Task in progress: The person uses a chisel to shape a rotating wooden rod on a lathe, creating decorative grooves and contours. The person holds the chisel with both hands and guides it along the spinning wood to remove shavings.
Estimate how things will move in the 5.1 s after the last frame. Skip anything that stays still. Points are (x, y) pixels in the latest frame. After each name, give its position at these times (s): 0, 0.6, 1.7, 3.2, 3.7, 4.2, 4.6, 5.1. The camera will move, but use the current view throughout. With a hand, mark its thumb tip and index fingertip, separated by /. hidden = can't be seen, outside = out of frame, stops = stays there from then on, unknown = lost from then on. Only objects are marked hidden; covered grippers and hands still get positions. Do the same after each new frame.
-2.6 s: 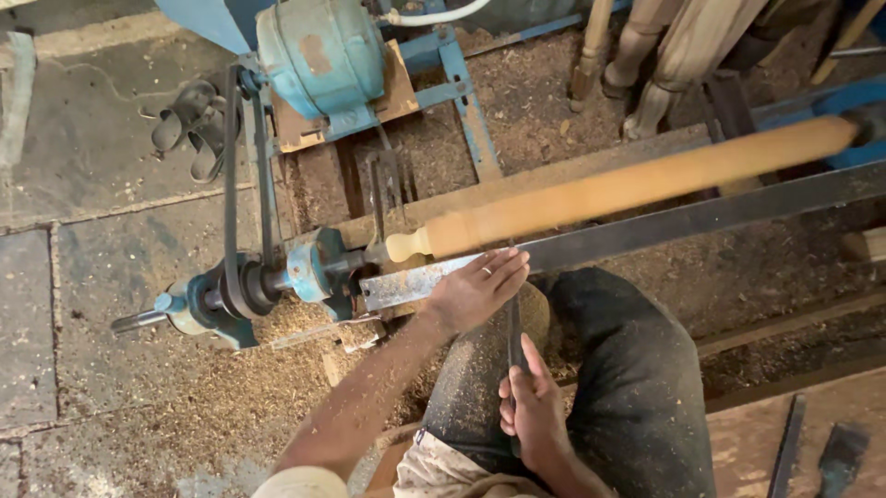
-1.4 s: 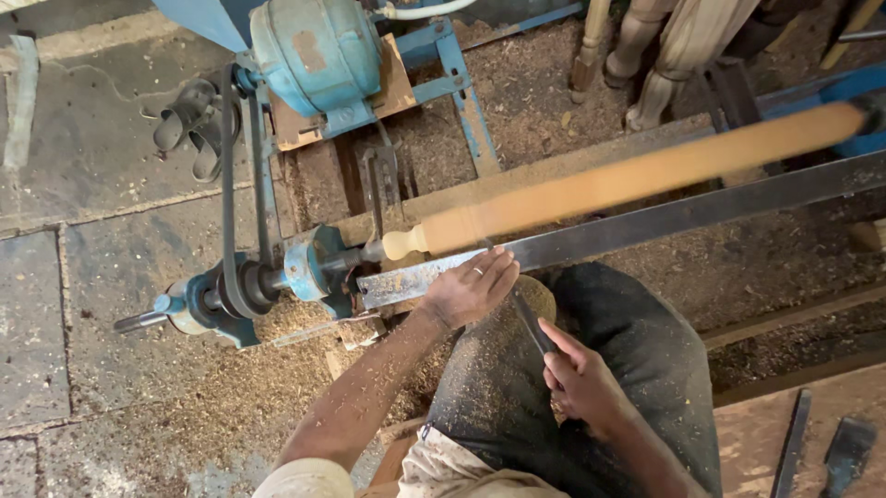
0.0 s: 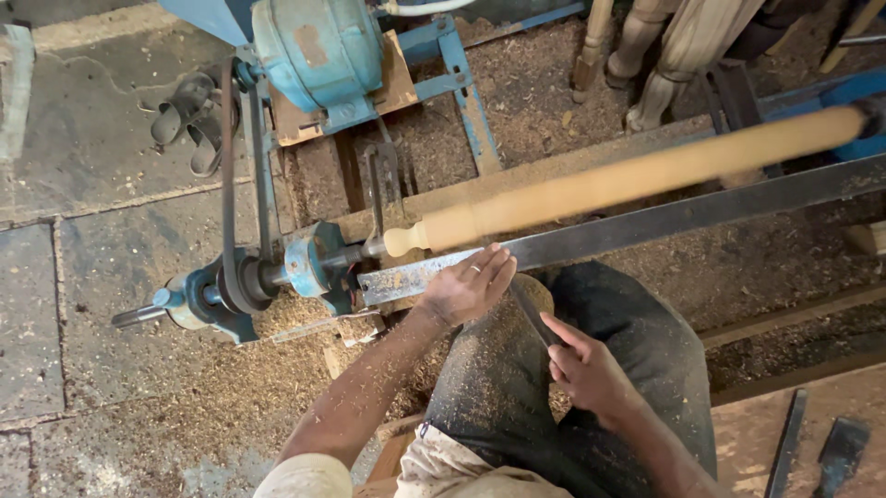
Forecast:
long metal turning chisel: (533, 318) (532, 323) (515, 327) (543, 309) (525, 319) (521, 324) (534, 317) (549, 305)
right hand: (550, 353)/(543, 314) (547, 358)/(543, 320) (520, 361)/(525, 329) (564, 346)/(555, 306) (530, 355)/(533, 320) (523, 359)/(529, 324) (545, 353)/(541, 317) (568, 336)/(552, 300)

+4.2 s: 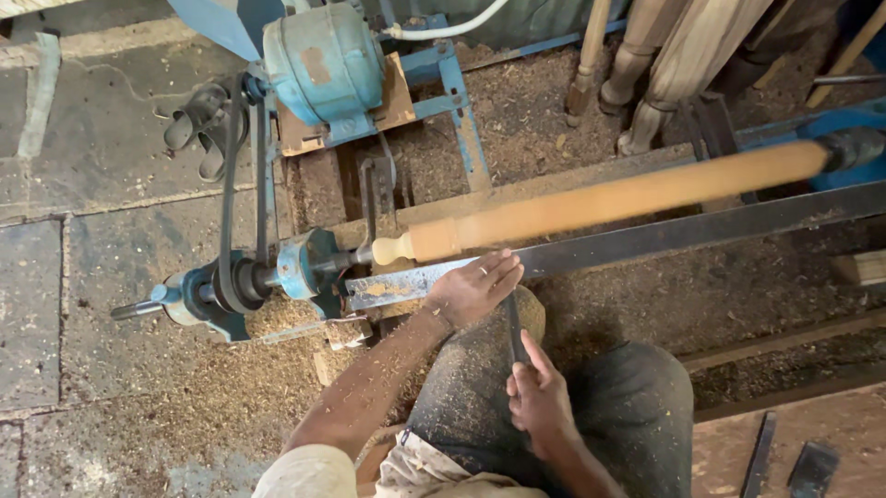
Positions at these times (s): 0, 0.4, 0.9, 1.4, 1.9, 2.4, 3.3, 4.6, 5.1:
long metal turning chisel: (515, 336) (528, 330) (542, 319) (513, 331) (518, 331) (534, 319) (514, 331) (532, 319) (507, 331)
left hand: (498, 292)/(515, 269) (501, 287)/(510, 267) (494, 287)/(505, 264) (504, 288)/(515, 267) (495, 288)/(505, 268) (496, 283)/(500, 266) stops
right hand: (515, 371)/(523, 338) (536, 366)/(535, 331) (560, 350)/(546, 315) (514, 368)/(523, 334) (526, 366)/(526, 331) (556, 351)/(544, 318) (524, 365)/(522, 331) (552, 349)/(539, 316) (514, 367)/(518, 335)

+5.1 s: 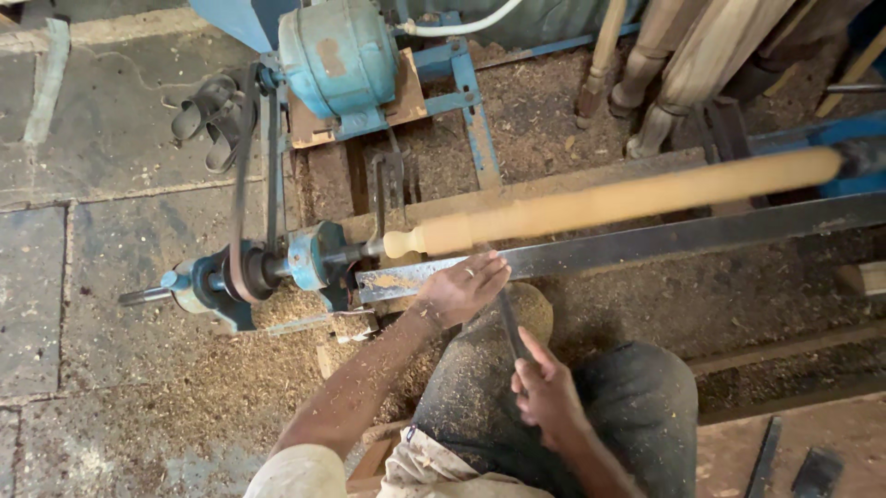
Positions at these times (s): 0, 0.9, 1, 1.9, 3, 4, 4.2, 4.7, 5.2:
long metal turning chisel: (511, 329) (548, 316) (550, 317) (542, 318) (565, 314) (542, 321) (547, 319) (562, 313) (561, 321)
left hand: (496, 285)/(503, 269) (529, 281)/(550, 257) (528, 280)/(549, 257) (525, 276)/(545, 256) (529, 276)/(544, 255) (526, 278)/(551, 256) (529, 277)/(547, 255) (533, 273)/(545, 254) (515, 288)/(547, 269)
right hand: (518, 365)/(522, 333) (546, 352)/(549, 320) (550, 351)/(551, 318) (541, 354)/(546, 321) (578, 348)/(571, 312) (537, 354)/(547, 323) (547, 354)/(552, 322) (574, 348)/(570, 314) (577, 356)/(574, 320)

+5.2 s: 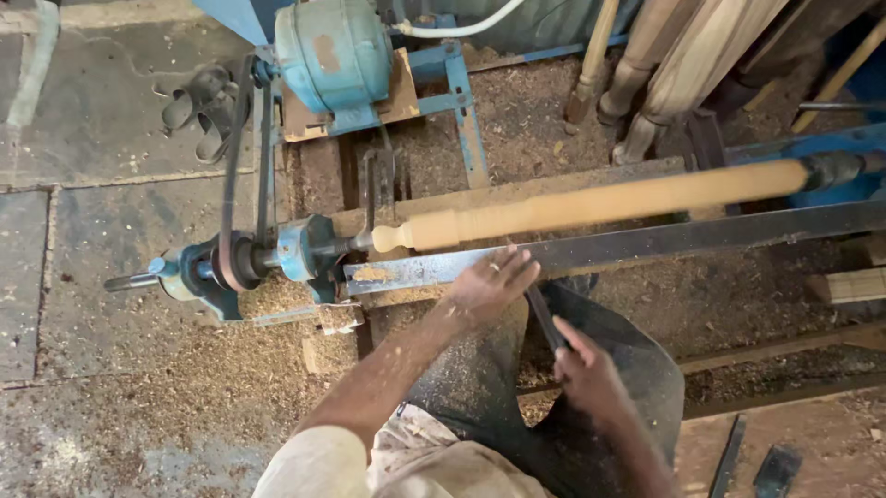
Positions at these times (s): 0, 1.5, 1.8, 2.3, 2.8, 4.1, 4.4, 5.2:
long metal turning chisel: (545, 321) (549, 314) (557, 312) (571, 301) (544, 311) (577, 301) (567, 302) (549, 309)
left hand: (502, 288)/(533, 270) (537, 273)/(553, 256) (541, 268)/(554, 252) (539, 265)/(551, 247) (537, 270)/(556, 251) (543, 267)/(550, 244) (542, 269)/(551, 246) (523, 275)/(536, 253)
right hand: (560, 355)/(558, 321) (551, 348)/(552, 317) (563, 343)/(563, 311) (584, 328)/(572, 298) (539, 339)/(545, 312) (596, 326)/(584, 298) (583, 336)/(578, 306) (561, 342)/(558, 311)

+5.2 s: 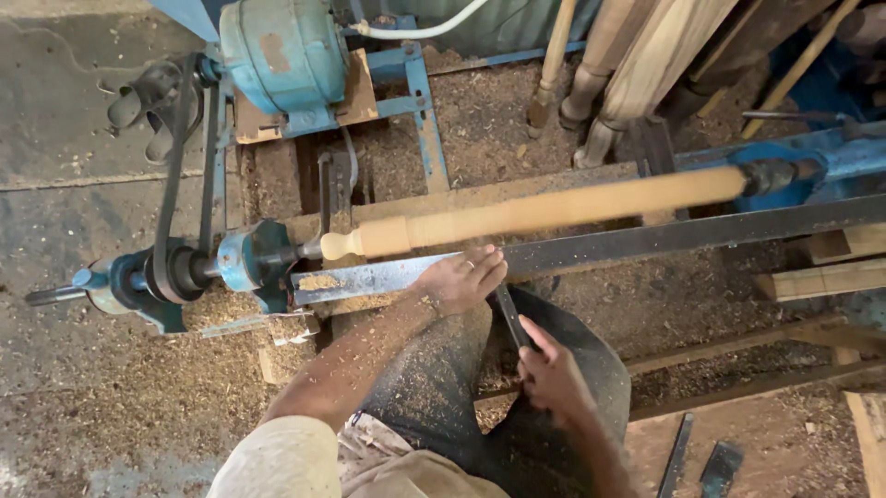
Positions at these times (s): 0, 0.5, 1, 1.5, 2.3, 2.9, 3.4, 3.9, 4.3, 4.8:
long metal turning chisel: (512, 320) (470, 358) (501, 310) (503, 309) (518, 304) (496, 312) (497, 307) (512, 301) (497, 308) (486, 311)
left hand: (485, 285)/(498, 263) (482, 386)/(498, 334) (498, 309)/(486, 315) (485, 282)/(516, 261) (485, 279)/(500, 256) (480, 282)/(503, 259) (469, 283)/(491, 258) (479, 274)/(486, 257) (470, 284)/(491, 256) (470, 280)/(501, 260)
right hand: (524, 352)/(521, 321) (479, 378)/(478, 351) (507, 353)/(494, 348) (498, 343)/(508, 315) (533, 335)/(526, 301) (490, 344)/(500, 315) (498, 342)/(502, 311) (533, 332)/(526, 301) (499, 343)/(504, 313) (478, 347)/(491, 320)

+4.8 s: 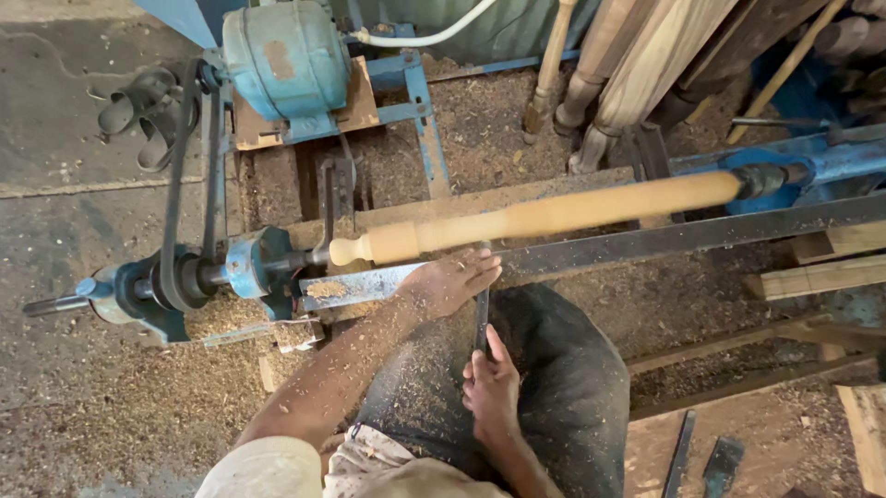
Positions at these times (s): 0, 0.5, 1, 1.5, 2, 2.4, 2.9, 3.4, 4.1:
long metal turning chisel: (482, 320) (471, 318) (482, 319) (462, 324) (473, 324) (487, 321) (475, 326) (473, 329) (456, 365)
left hand: (466, 289)/(496, 268) (450, 295)/(477, 275) (450, 297)/(466, 273) (448, 298)/(477, 274) (454, 294)/(466, 275) (449, 300)/(465, 275) (456, 297)/(481, 274) (456, 300)/(471, 276) (453, 377)/(454, 338)
right hand: (475, 356)/(486, 329) (470, 354)/(479, 325) (493, 351)/(490, 320) (459, 360)/(471, 331) (483, 362)/(488, 330) (501, 353)/(497, 323) (473, 367)/(482, 336) (474, 368)/(479, 338) (472, 383)/(465, 353)

